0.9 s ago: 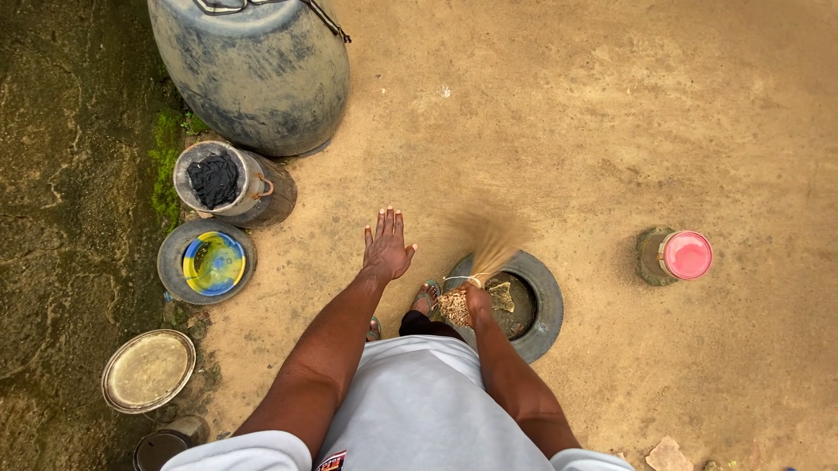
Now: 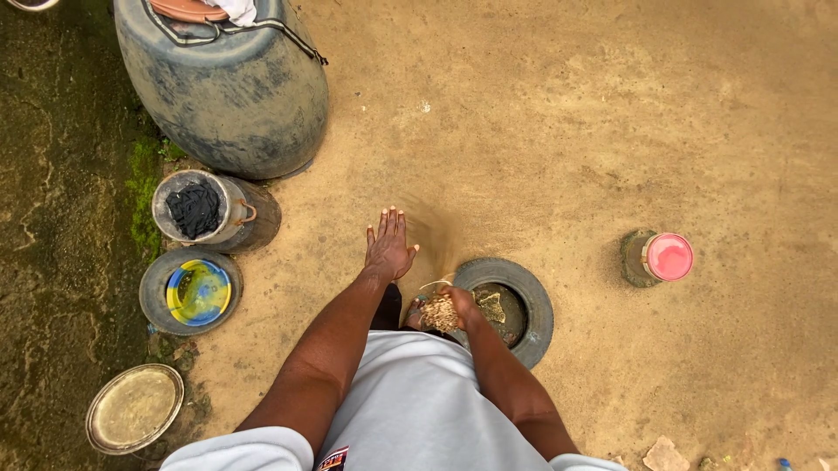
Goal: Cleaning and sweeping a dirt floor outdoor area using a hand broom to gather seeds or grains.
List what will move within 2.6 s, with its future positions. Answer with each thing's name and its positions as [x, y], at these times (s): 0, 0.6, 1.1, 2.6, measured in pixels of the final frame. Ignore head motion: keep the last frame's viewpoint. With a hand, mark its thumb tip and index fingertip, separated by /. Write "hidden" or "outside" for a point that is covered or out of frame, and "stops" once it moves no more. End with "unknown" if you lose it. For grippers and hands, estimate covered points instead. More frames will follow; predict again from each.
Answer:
straw hand broom: [441, 277] [434, 251] [462, 266] [438, 233]
left hand: [416, 247]/[399, 211] [414, 241]/[398, 206] [414, 235]/[398, 198] [419, 218]/[404, 179]
right hand: [440, 292]/[441, 294] [427, 274]/[441, 264] [451, 283]/[452, 287] [432, 252]/[443, 242]

